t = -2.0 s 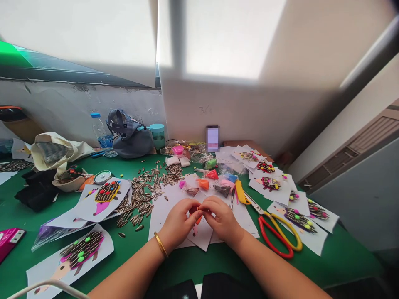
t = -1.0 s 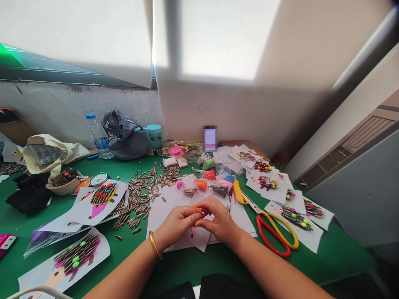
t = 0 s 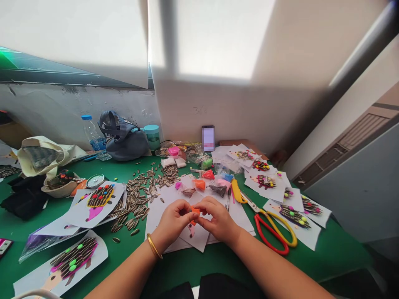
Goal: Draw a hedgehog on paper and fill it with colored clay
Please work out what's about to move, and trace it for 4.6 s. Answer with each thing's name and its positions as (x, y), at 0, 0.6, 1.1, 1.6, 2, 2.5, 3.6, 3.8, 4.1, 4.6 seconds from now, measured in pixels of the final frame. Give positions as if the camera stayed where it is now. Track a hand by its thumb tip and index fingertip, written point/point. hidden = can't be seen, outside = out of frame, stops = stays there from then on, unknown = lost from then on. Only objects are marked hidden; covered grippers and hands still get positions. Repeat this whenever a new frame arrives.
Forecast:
left hand: (199, 212)/(192, 218) (195, 208)/(197, 212) (193, 207)/(193, 214) (194, 207)/(190, 211) (195, 207)/(195, 214) (195, 209)/(193, 213) (196, 209)/(195, 219) (195, 206)/(196, 214) (196, 208)/(196, 214) (200, 210)/(197, 219)
right hand: (195, 219)/(193, 210) (196, 217)/(193, 208) (197, 217)/(193, 208) (197, 215)/(195, 204) (197, 216)/(193, 205) (198, 216)/(194, 206) (198, 215)/(194, 213) (200, 213)/(195, 212) stops

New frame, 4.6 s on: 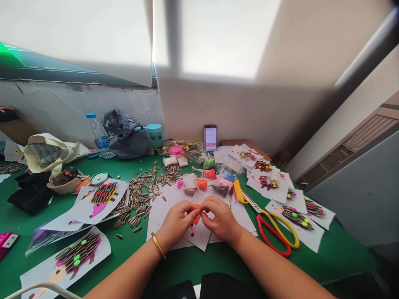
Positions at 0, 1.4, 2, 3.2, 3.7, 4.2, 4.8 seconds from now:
tiny black clay piece: (201, 210) (199, 208) (205, 202) (202, 206) (203, 203) (201, 207) (203, 203)
left hand: (202, 209)/(199, 218) (200, 206)/(198, 214) (197, 204)/(195, 210) (195, 206)/(197, 203) (193, 204)/(196, 201) (199, 211)/(204, 214) (193, 204)/(196, 202)
right hand: (204, 213)/(200, 213) (202, 213)/(196, 209) (208, 204)/(203, 202) (202, 207)/(204, 209) (205, 204)/(203, 204) (202, 209)/(198, 207) (205, 203)/(202, 205)

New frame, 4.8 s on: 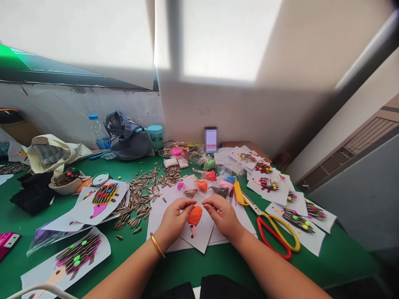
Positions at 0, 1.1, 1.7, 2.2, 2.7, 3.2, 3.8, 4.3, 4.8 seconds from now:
tiny black clay piece: (203, 204) (211, 198) (207, 204) (208, 206) (209, 208) (210, 210) (206, 207) stops
left hand: (193, 205)/(196, 204) (189, 205)/(193, 202) (190, 207)/(193, 210) stops
right hand: (205, 205)/(202, 207) (212, 199)/(210, 199) (209, 205)/(204, 200) (212, 211)/(205, 210) (216, 212)/(206, 209) (221, 209)/(209, 205) (219, 213)/(208, 205) (218, 211)/(206, 200) (217, 211)/(205, 205)

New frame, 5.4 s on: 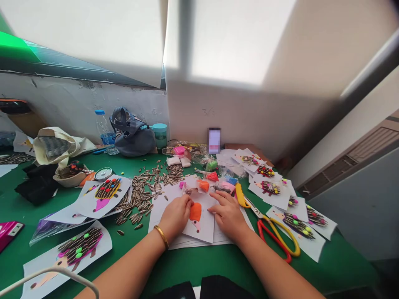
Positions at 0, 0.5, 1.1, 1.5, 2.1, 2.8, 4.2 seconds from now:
right hand: (218, 211)/(208, 210) (220, 208)/(210, 201) (211, 209)/(209, 211) (210, 210)/(207, 211) (213, 209)/(207, 210) (214, 213)/(205, 211) (215, 216)/(205, 213)

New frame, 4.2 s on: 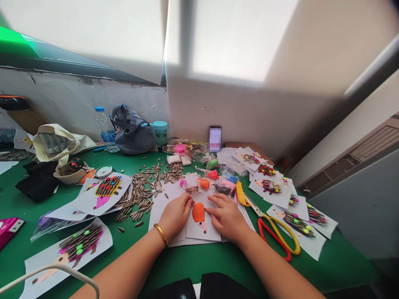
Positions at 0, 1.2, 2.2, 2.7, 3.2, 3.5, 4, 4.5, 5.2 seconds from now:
small bag of black clay: (224, 189) (224, 189) (209, 206) (209, 212) (227, 190) stops
left hand: (191, 200)/(192, 206) (193, 205)/(198, 203) (196, 204)/(200, 198) (198, 205)/(199, 207) (192, 198)/(193, 204) (197, 204)/(200, 204) (203, 209)/(206, 215) (206, 209)/(208, 218) (200, 206)/(200, 217)
right hand: (215, 214)/(205, 211) (214, 203)/(209, 203) (215, 204)/(208, 201) (211, 209)/(205, 208) (225, 192)/(224, 186) (215, 201)/(212, 199) (208, 210)/(204, 209) (208, 212)/(200, 205) (213, 210)/(204, 205)

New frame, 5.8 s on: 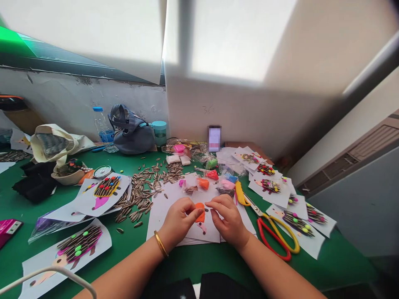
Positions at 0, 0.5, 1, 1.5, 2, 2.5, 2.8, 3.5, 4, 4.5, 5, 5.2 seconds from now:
left hand: (202, 208)/(197, 216) (205, 212)/(199, 215) (201, 208)/(204, 210) (202, 211)/(204, 211) (202, 211)/(203, 213) (207, 214)/(206, 228) (192, 205)/(200, 202) (189, 206)/(196, 203) stops
right hand: (214, 210)/(204, 204) (214, 211)/(205, 205) (214, 211)/(205, 204) (213, 210)/(204, 205) (213, 210)/(204, 205) (204, 218)/(201, 214) (213, 203)/(211, 201) (213, 204)/(211, 201) (219, 207)/(209, 205) stops

